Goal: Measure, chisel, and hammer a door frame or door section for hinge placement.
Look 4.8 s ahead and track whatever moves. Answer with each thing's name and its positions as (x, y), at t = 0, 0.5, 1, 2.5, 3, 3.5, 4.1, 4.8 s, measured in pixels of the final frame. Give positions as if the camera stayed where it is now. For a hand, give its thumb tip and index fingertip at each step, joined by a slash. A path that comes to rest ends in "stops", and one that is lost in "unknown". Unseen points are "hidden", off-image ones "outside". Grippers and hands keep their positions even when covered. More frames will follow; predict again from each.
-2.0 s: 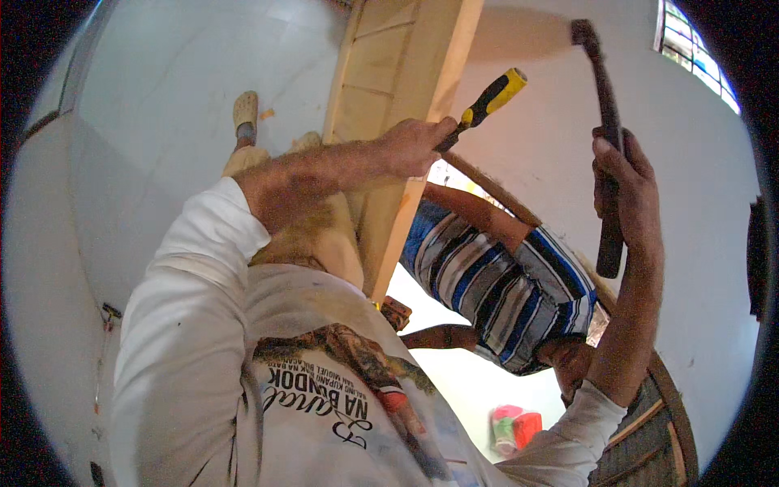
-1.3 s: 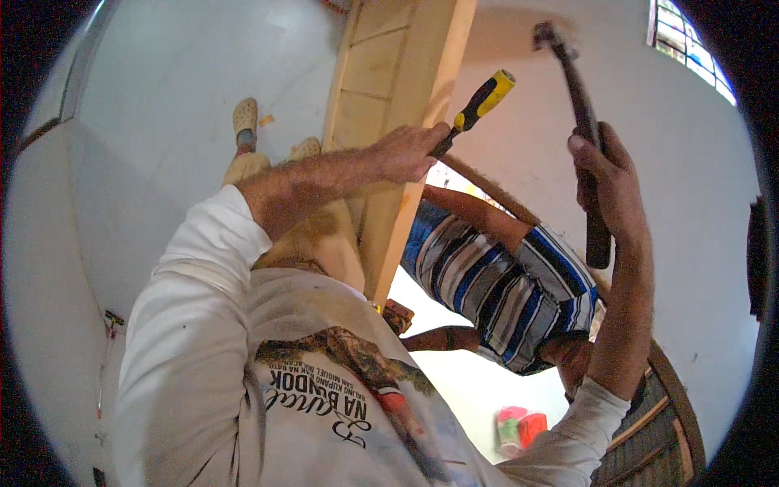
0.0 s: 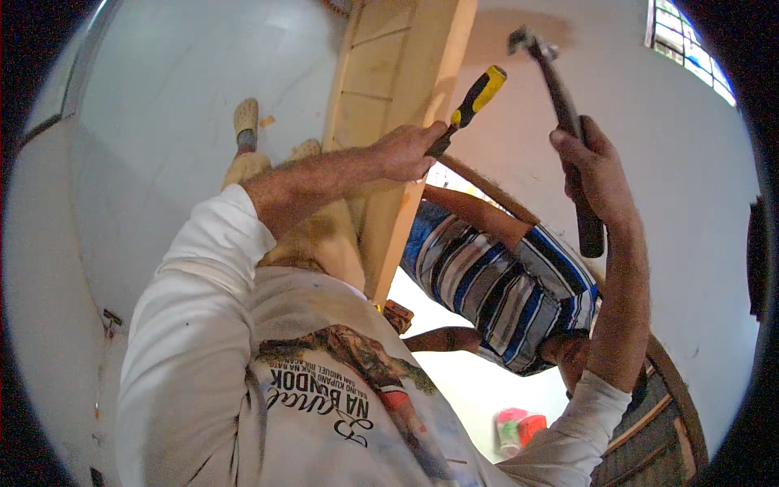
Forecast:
chisel with yellow and black handle: (458, 119) (454, 119) (426, 104) (450, 117) (396, 99) (412, 146) (424, 120) (428, 125)
claw hammer with dark handle: (571, 129) (547, 132) (558, 145) (544, 133) (501, 183) (411, 248) (409, 268) (410, 269)
left hand: (431, 161)/(438, 130) (428, 158)/(433, 134) (420, 158)/(420, 128) (423, 157)/(426, 135) (390, 155)/(396, 130) (408, 186)/(407, 168) (418, 156)/(421, 141) (421, 159)/(424, 144)
right hand: (546, 141)/(559, 146) (531, 136)/(545, 143) (543, 153)/(552, 160) (529, 129)/(539, 138) (475, 201)/(486, 196) (394, 250)/(405, 244) (394, 272)/(401, 263) (395, 274)/(402, 263)

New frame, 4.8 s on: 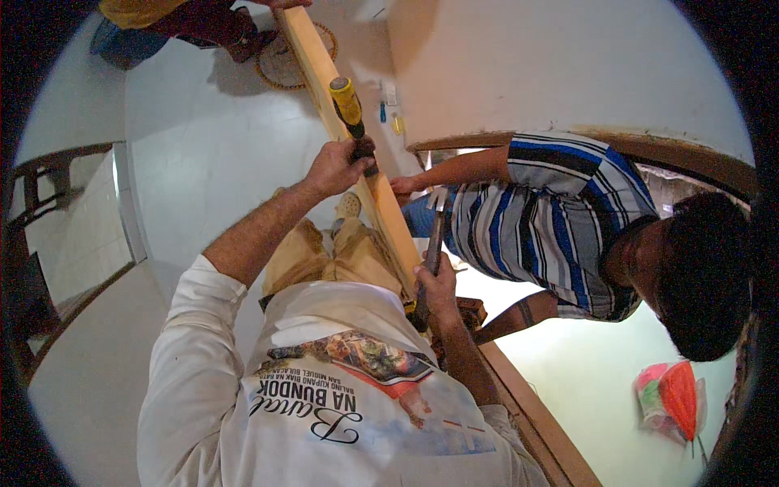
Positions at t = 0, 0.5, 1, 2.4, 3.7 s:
chisel with yellow and black handle: (357, 131) (377, 155) (374, 175) (426, 228) (303, 302)
claw hammer with dark handle: (432, 257) (440, 241) (449, 228) (457, 215) (329, 316)
left hand: (370, 159)/(368, 147) (377, 174)/(375, 164) (381, 185)/(385, 167) (350, 211)/(376, 181) (325, 157)/(366, 155)
right hand: (416, 267)/(424, 255) (423, 260)/(434, 243) (434, 259)/(453, 224) (425, 243)/(433, 207) (288, 308)/(325, 297)

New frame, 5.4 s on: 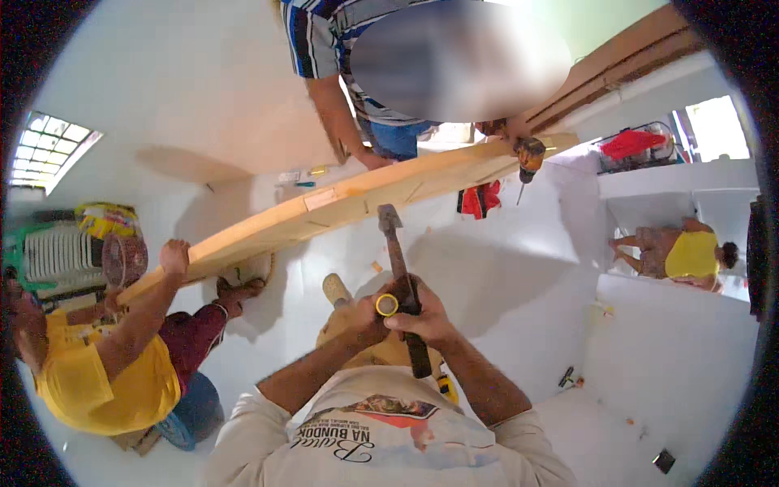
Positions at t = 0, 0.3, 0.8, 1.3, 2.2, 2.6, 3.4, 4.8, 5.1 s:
chisel with yellow and black handle: (385, 306) (351, 295) (340, 301) (364, 292) (383, 283) (360, 298) (396, 318) (340, 261) (336, 255)
claw hammer with dark handle: (403, 286) (447, 204) (449, 172) (464, 172) (470, 194) stops
left hand: (404, 314)/(404, 280) (354, 302)/(361, 284) (346, 307)/(345, 292) (355, 297)/(366, 283) (328, 252)/(321, 216) (327, 250)/(330, 252) (315, 247)/(300, 235) (324, 218)/(297, 195) (325, 217)/(298, 195)
right hand: (387, 322)/(389, 283) (436, 220)/(444, 189) (438, 175)/(448, 163) (447, 165)/(456, 161) (380, 310)/(391, 287) (372, 322)/(380, 302) (395, 344)/(402, 323) (340, 280)/(344, 263) (340, 274)/(344, 257)

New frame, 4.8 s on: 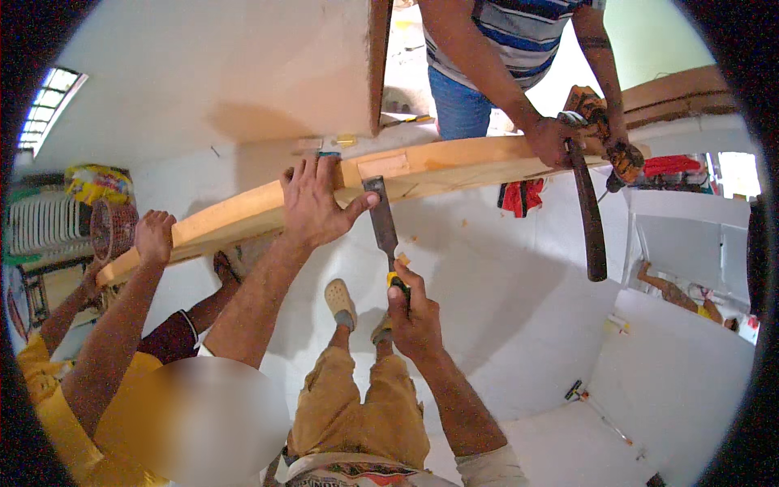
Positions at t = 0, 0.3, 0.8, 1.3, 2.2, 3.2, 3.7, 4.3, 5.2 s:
chisel with yellow and black handle: (392, 262) (389, 253) (388, 258) (389, 260) (387, 251) (380, 268) (383, 267) (380, 271) (378, 274)
left hand: (375, 198)/(336, 160) (376, 197)/(337, 161) (378, 192)/(336, 162) (379, 199)/(339, 161) (376, 266)/(395, 220) (397, 289)/(385, 265) (397, 288)/(387, 264) (395, 290)/(383, 268) (390, 295)/(384, 269)
right hand: (392, 288)/(397, 264) (393, 281)/(398, 256) (391, 283)/(397, 259) (391, 286)/(396, 262) (393, 285)/(396, 265) (437, 338)/(453, 316) (425, 335)/(450, 297) (433, 325)/(445, 302) (459, 336)/(450, 313)

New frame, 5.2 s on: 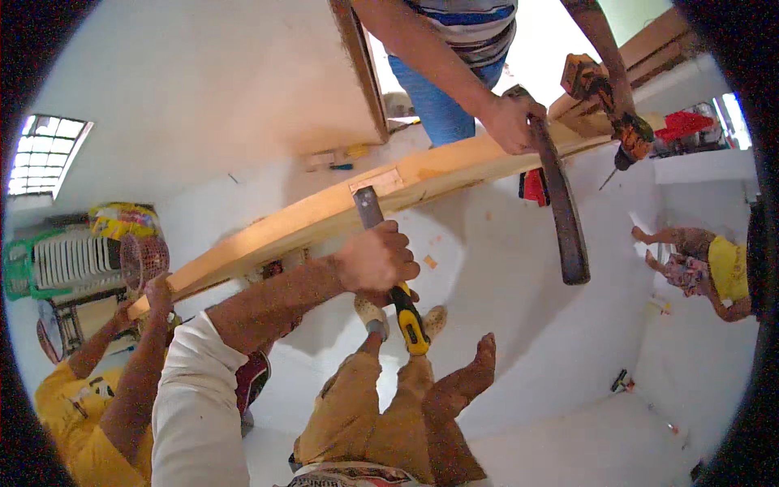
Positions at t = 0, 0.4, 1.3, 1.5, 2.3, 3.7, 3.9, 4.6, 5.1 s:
chisel with yellow and black handle: (392, 276) (393, 275) (390, 263) (389, 266) (416, 274) (413, 273) (411, 278) (414, 273) (410, 271)
left hand: (407, 296)/(397, 270) (398, 282)/(395, 270) (391, 276)/(394, 264) (386, 275)/(389, 263) (418, 290)/(424, 278) (411, 284)/(413, 272) (413, 278)/(414, 268) (414, 271)/(415, 261) (414, 278)/(415, 267)
right hand: (479, 334)/(471, 310) (475, 333)/(475, 307) (402, 311)/(418, 287) (395, 305)/(408, 288) (427, 320)/(440, 297) (442, 346)/(450, 324) (429, 325)/(446, 310) (449, 337)/(444, 308) (448, 340)/(451, 325)

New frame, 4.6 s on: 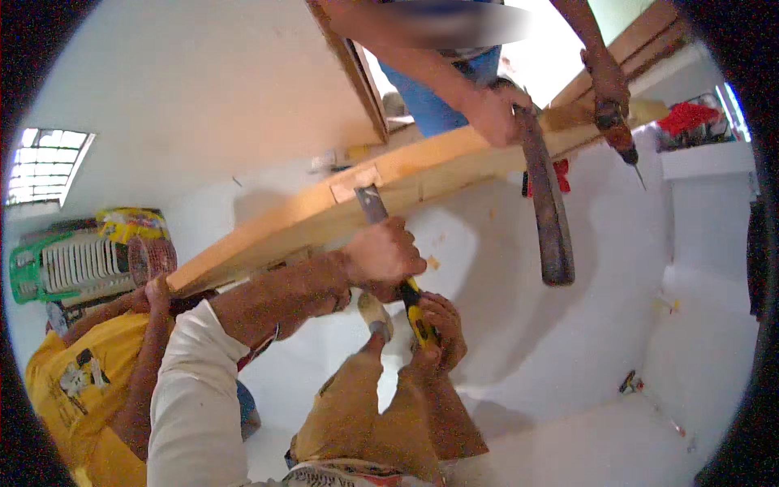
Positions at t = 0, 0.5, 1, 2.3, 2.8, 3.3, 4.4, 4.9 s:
chisel with yellow and black handle: (400, 274) (396, 272) (401, 273) (396, 276) (386, 269) (393, 267) (381, 265) (381, 295)
claw hammer with dark handle: (544, 181) (544, 181) (546, 184) (402, 358) (406, 364) (400, 347) stops
left hand: (401, 272)/(401, 262) (401, 279)/(400, 268) (404, 282)/(401, 268) (402, 283)/(394, 267) (403, 284)/(388, 265) (403, 279)/(394, 264) (399, 276)/(385, 256) (380, 296)/(386, 279)
right hand: (431, 340)/(429, 309) (434, 342)/(439, 327) (574, 310)/(566, 276) (378, 330)/(382, 326) (386, 339)/(390, 338) (387, 322)/(391, 322) (380, 328)/(385, 328) (390, 332)/(394, 330)

